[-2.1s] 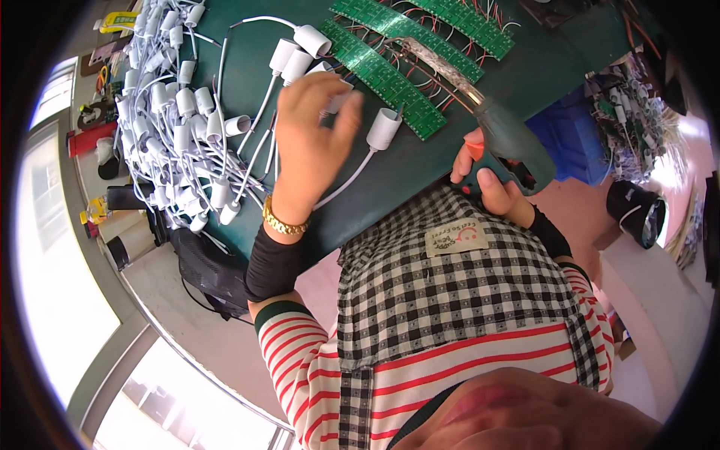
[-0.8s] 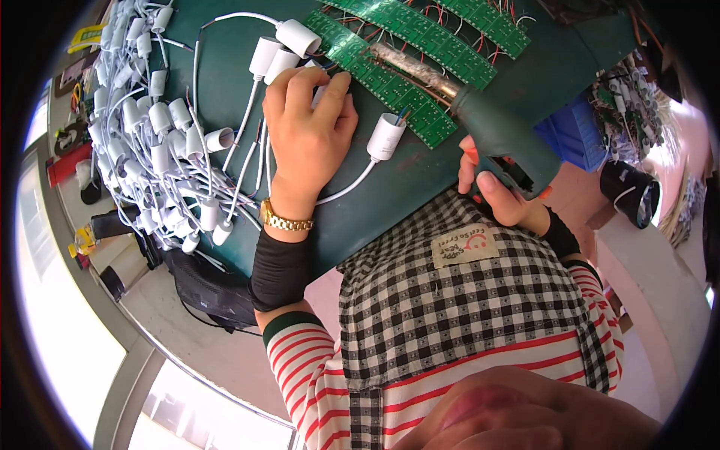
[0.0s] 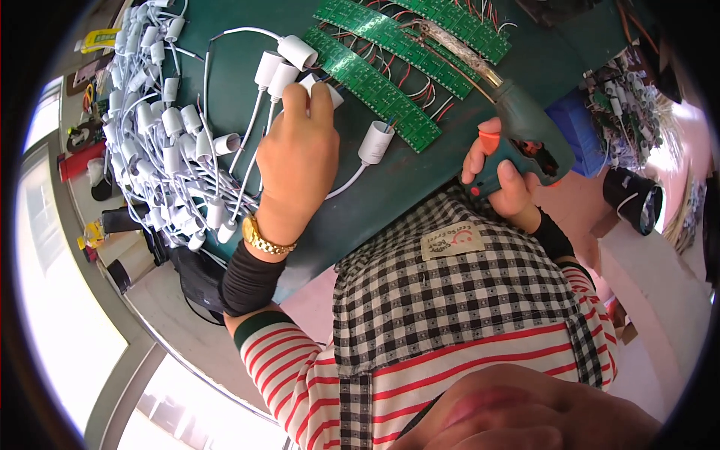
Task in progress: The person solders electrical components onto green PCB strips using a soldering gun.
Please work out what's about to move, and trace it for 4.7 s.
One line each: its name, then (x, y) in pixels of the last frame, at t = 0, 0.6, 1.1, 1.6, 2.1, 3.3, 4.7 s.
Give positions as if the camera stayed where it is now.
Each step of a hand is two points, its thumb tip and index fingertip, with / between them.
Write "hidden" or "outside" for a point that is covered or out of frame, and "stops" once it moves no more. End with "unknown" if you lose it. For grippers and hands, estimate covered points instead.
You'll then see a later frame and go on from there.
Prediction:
green soldering gun: (521, 126) (535, 130) (527, 139) (481, 155) (480, 153) (513, 161) (512, 144)
white lamp socket with cord: (323, 91) (335, 59) stops
white lamp socket with cord: (376, 142) (369, 137) (346, 123) (335, 116) (339, 113) stops
left hand: (317, 117)/(317, 94) (377, 133)/(367, 114) (354, 110)/(350, 105) (345, 104)/(340, 106) (347, 102)/(342, 105) (349, 100)/(341, 100) (350, 101)/(345, 96)
right hand: (501, 164)/(480, 122) (516, 166)/(491, 121) (504, 176)/(485, 129) (462, 196)/(446, 158) (461, 195)/(453, 170) (493, 204)/(474, 160) (489, 189)/(474, 149)

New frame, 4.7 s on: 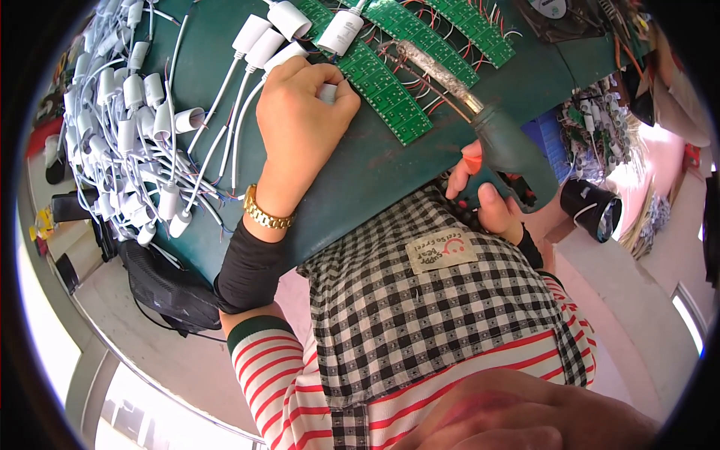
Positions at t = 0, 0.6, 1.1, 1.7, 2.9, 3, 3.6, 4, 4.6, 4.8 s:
green soldering gun: (506, 148) (497, 140) (524, 127) (518, 134) (510, 139) (509, 139) (482, 165) (478, 164) (512, 156) (513, 157)
white lamp socket with cord: (327, 93) (337, 93) (311, 87) stops
white lamp socket with cord: hidden hidden hidden (87, 208) (321, 112) (321, 113) (319, 111) (322, 109) stops
left hand: (338, 83)/(334, 78) (342, 90)/(338, 76) (208, 150)/(206, 111) (78, 233)/(74, 205) (335, 105)/(337, 100) (335, 105)/(337, 99) (334, 96)/(328, 96) stops
right hand: (480, 191)/(465, 149) (475, 188)/(461, 144) (501, 168)/(482, 125) (494, 176)/(478, 134) (488, 179)/(469, 138) (487, 179)/(467, 139) (459, 205)/(442, 165) (456, 205)/(442, 184) (486, 200)/(470, 153) (488, 203)/(470, 152)

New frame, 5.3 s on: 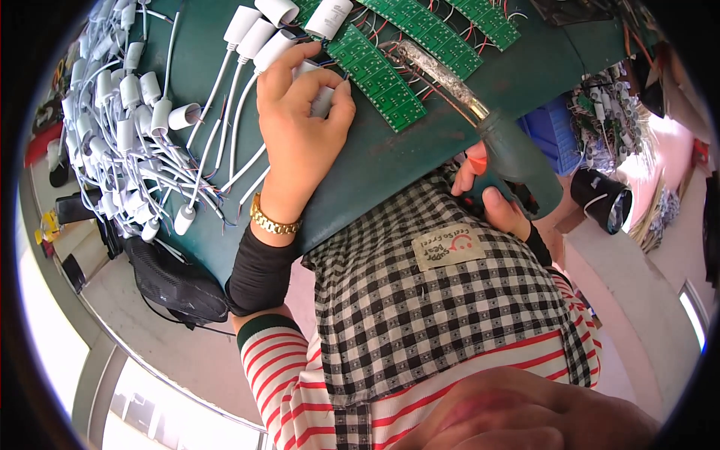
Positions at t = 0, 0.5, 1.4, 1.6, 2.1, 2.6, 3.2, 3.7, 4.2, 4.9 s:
green soldering gun: (513, 152) (501, 157) (510, 159) (503, 156) (494, 156) (512, 151) (532, 142) (535, 136) (529, 147) (526, 150)
white lamp socket with cord: (322, 101) (326, 98) (326, 89) (324, 89) (326, 87) (329, 85) (326, 87) (322, 95) stops
white lamp socket with cord: (161, 116) (161, 116) (161, 116) (161, 116) (161, 116) (161, 116) (161, 116) (159, 122) (63, 232) (327, 103)
left hand: (341, 88)/(337, 82) (341, 88)/(337, 84) (340, 83)/(335, 79) (338, 81)/(331, 77) (339, 81)/(333, 74) (343, 80)/(339, 74) (338, 102)/(343, 79) (149, 142)/(161, 107) unknown
right hand: (488, 193)/(469, 139) (477, 197)/(457, 158) (470, 201)/(457, 152) (473, 196)/(459, 149) (467, 198)/(452, 157) (484, 195)/(468, 142) (507, 183)/(491, 131) (512, 178)/(494, 129) (503, 187)/(480, 135) (497, 189)/(482, 139)

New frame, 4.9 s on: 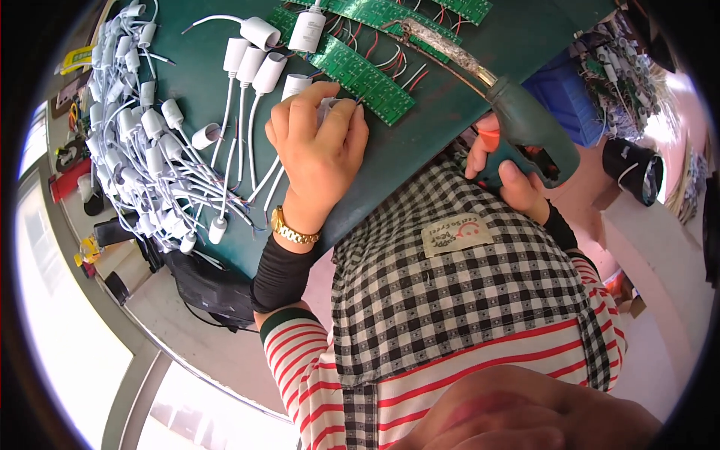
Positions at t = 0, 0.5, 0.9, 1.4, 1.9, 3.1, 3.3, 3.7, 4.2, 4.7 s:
green soldering gun: (525, 121) (515, 131) (490, 147) (496, 152) (488, 150) (513, 122) (509, 128) (513, 118) (521, 129) (524, 132)
white lamp socket with cord: (327, 109) (302, 114) (299, 115) (298, 114) (300, 112) (318, 110) (304, 113) (328, 122) stops
white lamp socket with cord: (206, 136) (206, 136) (206, 136) (206, 136) (206, 136) (206, 136) (206, 136) (206, 136) (81, 212) (356, 160)
left hand: (354, 112)/(352, 104) (343, 108)/(341, 104) (342, 110)/(343, 103) (341, 111)/(342, 103) (335, 108)/(342, 100) (342, 117)/(346, 96) (341, 118)/(346, 97) (210, 143)/(211, 115) (82, 196)/(74, 208) (372, 150)/(369, 140)
right hand: (501, 166)/(479, 118) (497, 176)/(472, 129) (481, 189)/(462, 151) (480, 187)/(468, 156) (472, 189)/(473, 182) (491, 160)/(474, 129) (491, 172)/(467, 127) (499, 163)/(475, 120) (497, 174)/(477, 127) (498, 181)/(478, 129)

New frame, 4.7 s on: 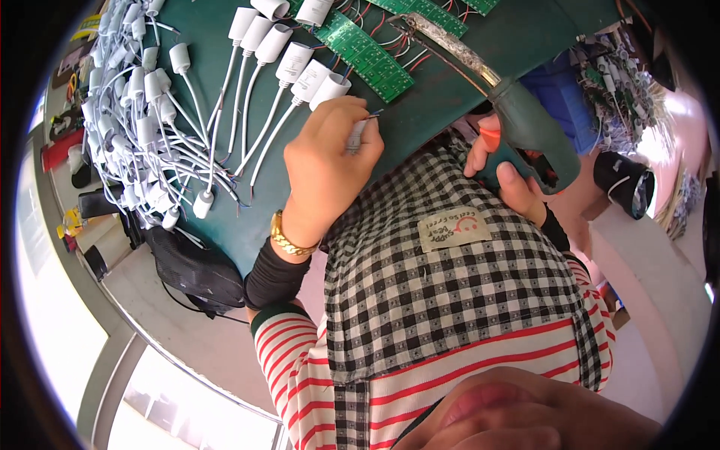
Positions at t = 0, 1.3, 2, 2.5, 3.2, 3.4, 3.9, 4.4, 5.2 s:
green soldering gun: (529, 124) (496, 150) (531, 136) (528, 133) (512, 146) (511, 145) (539, 138) (542, 135) (540, 125)
white lamp socket with cord: (357, 134) (341, 105) (346, 102) (349, 106) (353, 103) (354, 102) (355, 100) (350, 97) (340, 64)
left hand: (374, 126)/(372, 116) (351, 90)/(347, 88) (353, 88)/(350, 87) (359, 93)/(353, 88) (361, 88)/(358, 87) (359, 87)/(358, 87) (358, 87)/(355, 86) (352, 85)/(351, 84) (320, 74)/(354, 46)
right hand: (500, 168)/(482, 116) (482, 176)/(470, 159) (503, 179)/(487, 127) (498, 171)/(483, 122) (494, 183)/(481, 168) (494, 182)/(482, 164) (514, 177)/(498, 126) (514, 176)/(496, 120) (519, 164)/(507, 111)

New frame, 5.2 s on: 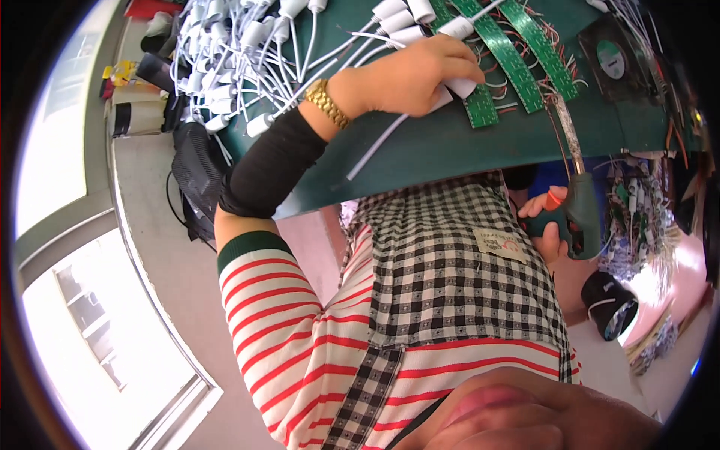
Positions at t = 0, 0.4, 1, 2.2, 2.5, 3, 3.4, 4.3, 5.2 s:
green soldering gun: (579, 205) (581, 196) (576, 201) (551, 225) (551, 228) (590, 228) (592, 223) (558, 228) (585, 219)
white lamp socket with cord: hidden hidden outside (448, 128) stops
left hand: (441, 82)/(480, 78) outside outside (463, 124)/(464, 120) stops
right hand: (553, 227)/(558, 185) (554, 216)/(555, 175) (550, 221)/(547, 180) (526, 244)/(522, 227) (524, 247)/(518, 227) (558, 246)/(561, 204) (565, 246)/(564, 202) (533, 252)/(529, 218) (558, 237)/(552, 198)

